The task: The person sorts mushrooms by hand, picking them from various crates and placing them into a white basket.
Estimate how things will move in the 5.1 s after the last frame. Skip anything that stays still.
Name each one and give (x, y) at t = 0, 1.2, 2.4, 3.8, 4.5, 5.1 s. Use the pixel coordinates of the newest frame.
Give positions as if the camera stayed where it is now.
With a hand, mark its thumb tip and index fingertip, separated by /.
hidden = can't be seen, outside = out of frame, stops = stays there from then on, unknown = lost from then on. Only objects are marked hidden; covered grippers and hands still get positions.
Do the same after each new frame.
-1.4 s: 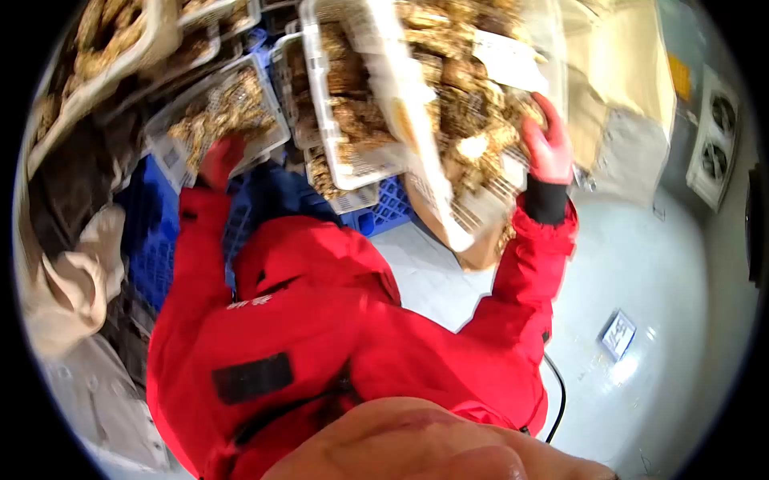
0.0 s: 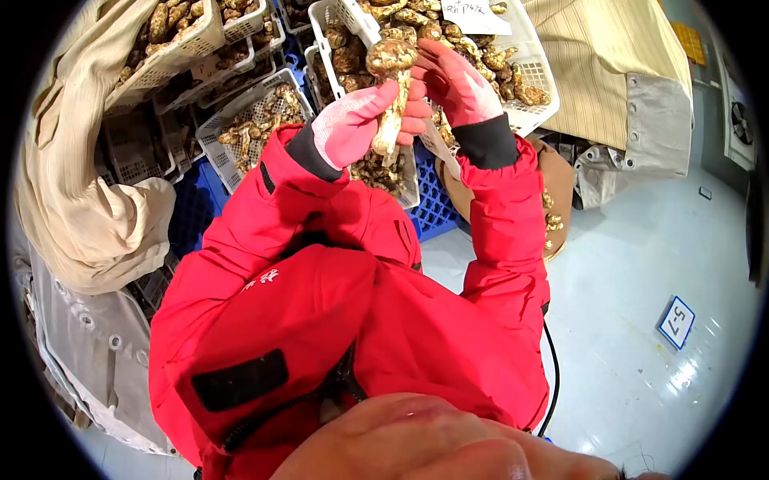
long-stemmed mushroom with small brown cap: (390, 91) (363, 64) (242, 127) hidden hidden hidden
large mushroom with broad brown cap: hidden hidden (402, 50) (338, 29) (312, 40) (295, 54)
left hand: (387, 80)/(420, 93) (326, 68)/(359, 74) (252, 129)/(258, 136) (311, 42)/(346, 35) (319, 58)/(338, 54) (300, 65)/(322, 68)
right hand: (452, 61)/(425, 47) (390, 98)/(405, 65) (399, 68)/(419, 56) (384, 83)/(377, 73) (326, 85)/(341, 63) (356, 100)/(355, 86)

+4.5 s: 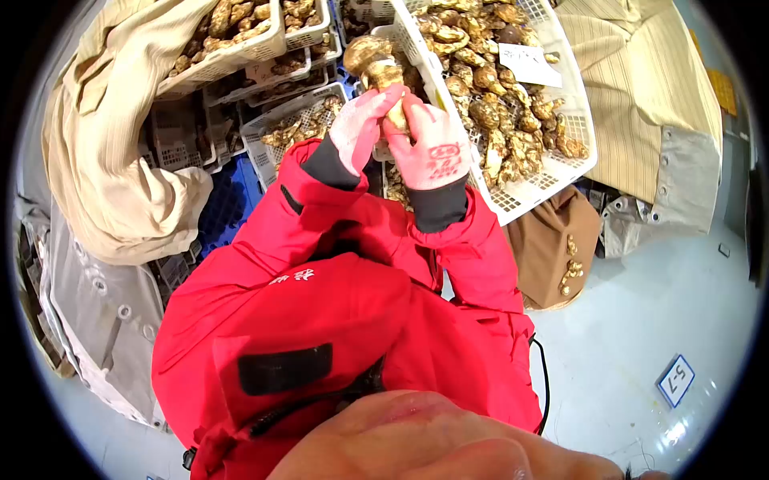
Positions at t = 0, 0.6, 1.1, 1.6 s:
large mushroom with broad brown cap: (382, 77) (364, 87) (347, 84) (341, 101)
left hand: (387, 97)/(403, 94) (369, 101)/(387, 106) (349, 112)/(344, 92) (346, 109)/(367, 112)
right hand: (391, 125)/(407, 106) (416, 144)/(416, 129) (413, 151)/(414, 133) (384, 159)/(380, 140)

